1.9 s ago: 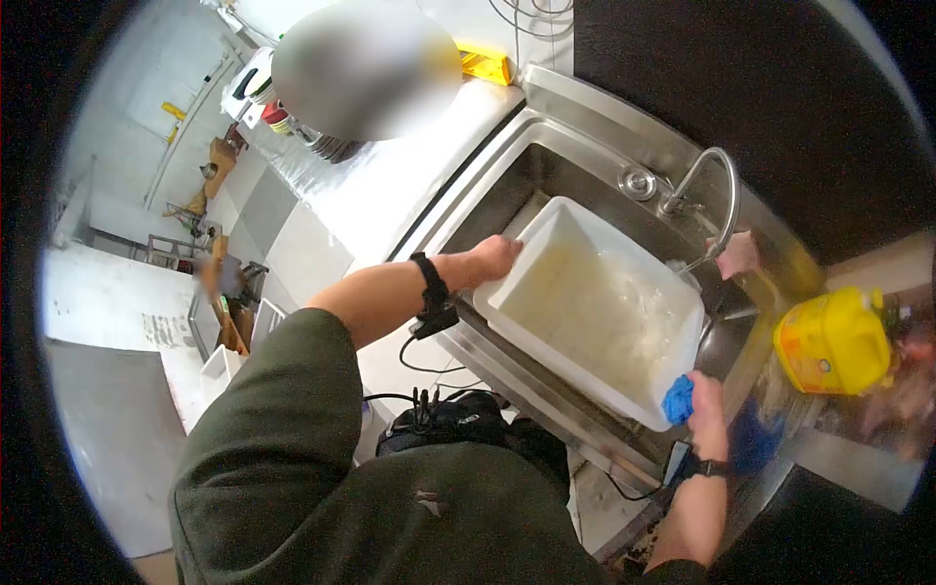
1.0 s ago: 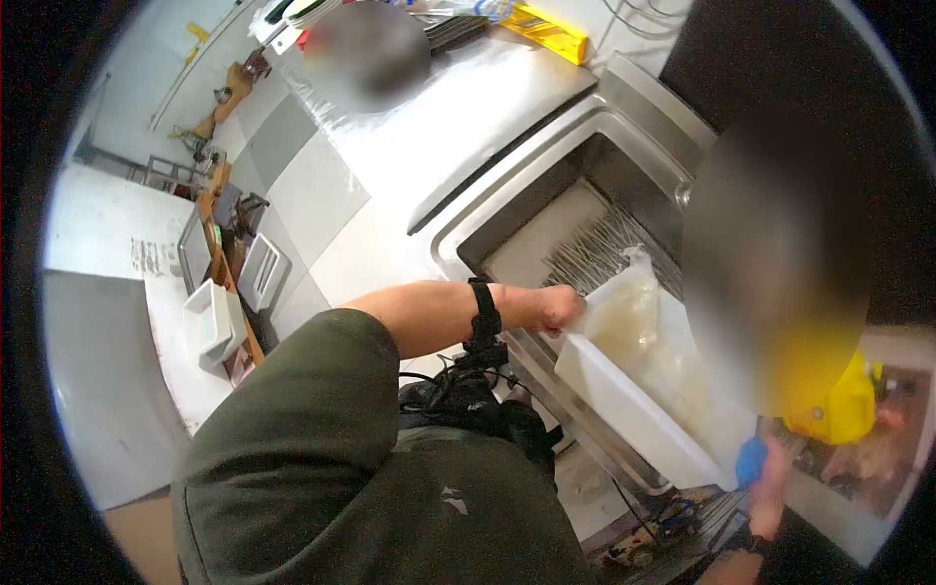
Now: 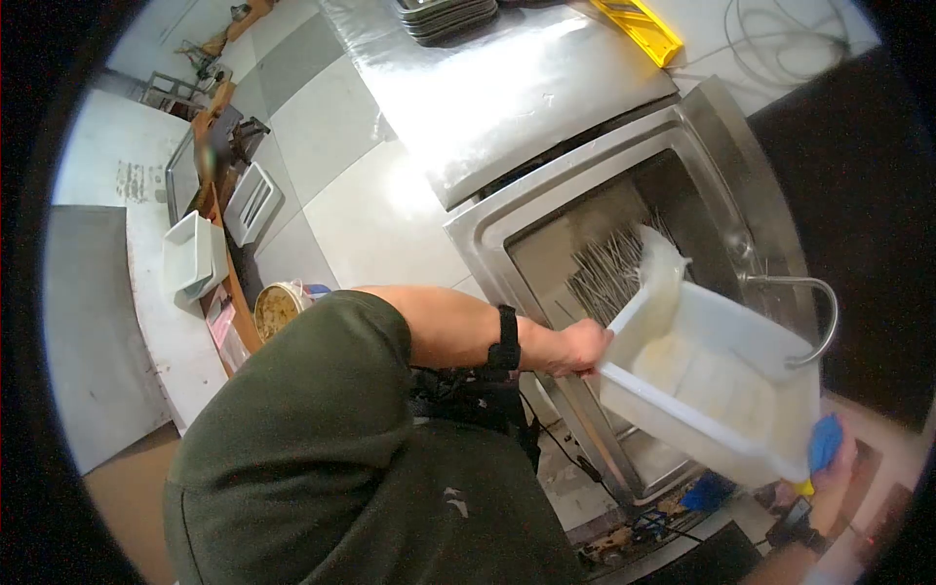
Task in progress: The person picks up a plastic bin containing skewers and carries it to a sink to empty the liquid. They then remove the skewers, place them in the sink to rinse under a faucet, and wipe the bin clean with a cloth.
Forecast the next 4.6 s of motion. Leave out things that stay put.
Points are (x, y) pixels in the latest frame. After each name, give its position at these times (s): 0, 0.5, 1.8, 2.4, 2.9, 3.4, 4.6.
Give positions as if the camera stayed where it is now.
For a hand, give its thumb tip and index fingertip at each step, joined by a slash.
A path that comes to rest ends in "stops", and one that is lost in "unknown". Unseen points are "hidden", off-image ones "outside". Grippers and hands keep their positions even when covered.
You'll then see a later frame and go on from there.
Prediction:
white plastic bin: (709, 383) (702, 427) (689, 457) (685, 449) (688, 367) (668, 330) (690, 310)
blue cloth: (825, 443) (817, 462) (772, 538) (765, 534) (706, 487) (674, 428) (673, 478)
left hand: (610, 335)/(599, 363) (622, 363)/(614, 384) (638, 393)/(623, 410) (631, 383)/(607, 398) (625, 328)/(608, 315) (605, 306)/(592, 300) (653, 256)/(634, 247)
right hand: (845, 418)/(832, 417) (838, 440)/(830, 436) (795, 513)/(785, 510) (792, 504)/(783, 506) (730, 472)/(720, 471) (698, 420)/(693, 418) (702, 472)/(697, 466)

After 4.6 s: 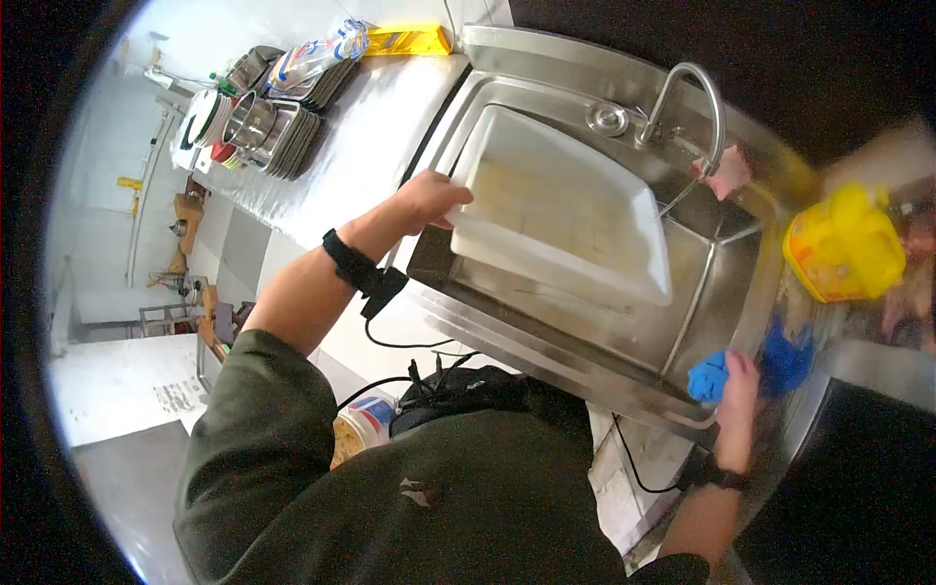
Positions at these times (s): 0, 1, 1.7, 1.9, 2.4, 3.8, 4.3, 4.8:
white plastic bin: (559, 208) (501, 199) (569, 233) (590, 240) (613, 249) (613, 233) (616, 236) (618, 239)
blue cloth: (708, 377) (703, 162) (708, 164) (714, 180) (703, 167) (696, 171) (693, 158) (697, 157)
left hand: (470, 196)/(462, 202) (409, 218)/(395, 232) (475, 254)/(469, 265) (497, 262)/(487, 270) (525, 267)/(518, 274) (535, 251)/(521, 261) (538, 253)/(526, 261) (541, 257)/(530, 264)
right hand: (734, 352)/(729, 349) (700, 153)/(689, 124) (696, 153)/(687, 125) (700, 156)/(695, 146) (696, 154)/(682, 126) (693, 156)/(681, 136) (687, 139)/(681, 127) (689, 134)/(681, 128)

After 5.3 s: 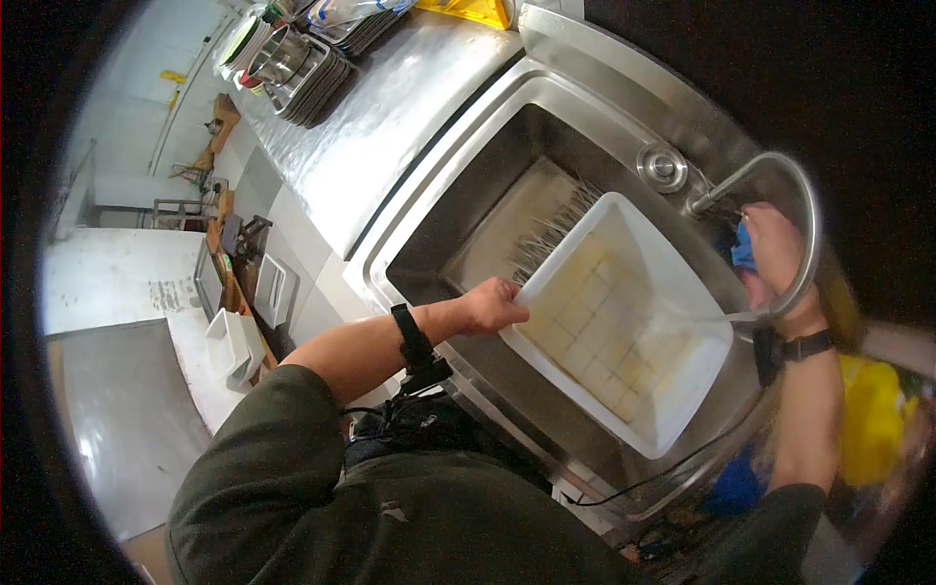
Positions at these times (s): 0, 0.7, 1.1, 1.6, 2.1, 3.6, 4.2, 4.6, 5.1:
white plastic bin: (619, 322) (618, 325) (606, 329) (586, 359) (583, 376) (651, 329) stops
blue cloth: (743, 246) (782, 330) (720, 341) (702, 331) (751, 461) (866, 455) (859, 455) (849, 444) (869, 444)
curved metal faucet spout: (796, 170) (796, 170) (765, 162) (770, 171) (769, 182) stops
left hand: (527, 315)/(514, 316) (531, 322)/(515, 319) (522, 328)/(508, 327) (504, 345)/(491, 339) (489, 361)/(480, 358) (556, 327)/(559, 324) (553, 316)/(552, 313) stops
right hand: (752, 217)/(747, 209) (810, 284)/(797, 269) (751, 286)/(747, 289) (727, 278)/(732, 287) (773, 422)/(781, 414) (897, 434)/(921, 397) (892, 425)/(916, 396) (881, 422)/(900, 383) (913, 405)/(915, 401)

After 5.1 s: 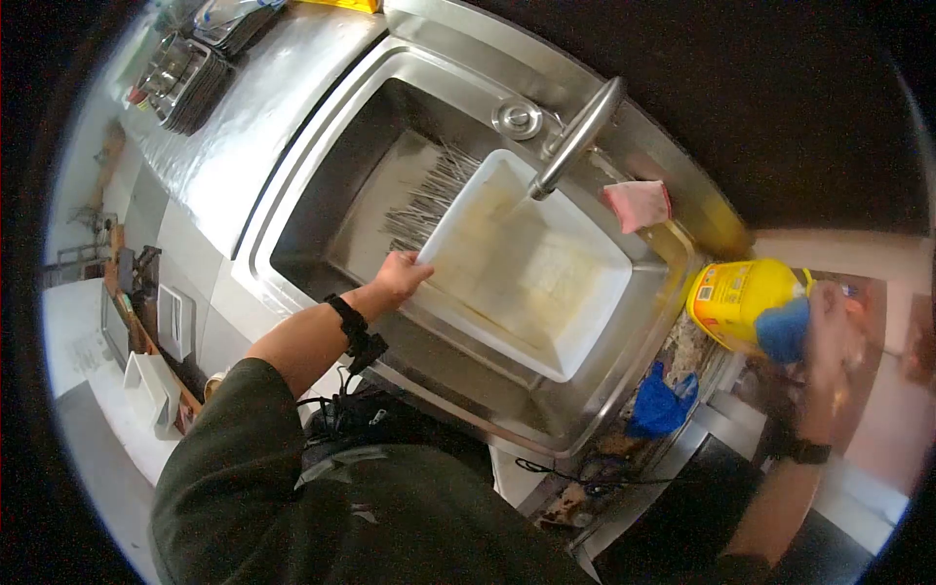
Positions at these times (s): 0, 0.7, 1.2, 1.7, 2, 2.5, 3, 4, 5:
white plastic bin: (521, 263) (521, 263) (515, 265) (497, 277) (460, 285) (326, 263) (251, 213) (273, 202) (270, 200)
blue cloth: (782, 332) (788, 348) (786, 346) (642, 409) (565, 423) (486, 408) (544, 390) (590, 227) (555, 235)
curved metal faucet spout: (603, 102) (603, 102) (603, 102) (603, 102) (603, 102) (603, 102) (603, 102) (603, 102) (596, 83)
left hand: (433, 270)/(429, 268) (429, 276)/(427, 274) (428, 275)/(424, 269) (402, 274)/(398, 271) (352, 284)/(344, 289) (224, 287)/(230, 283) (164, 257)/(175, 241) (168, 240)/(173, 236) (169, 241)/(174, 239)
right hand: (822, 288)/(824, 286) (813, 292)/(819, 297) (825, 300)/(829, 298) (682, 380)/(686, 372) (580, 388)/(580, 383) (494, 369)/(495, 347) (556, 353)/(563, 343) (593, 188)/(590, 176) (570, 165)/(570, 173)

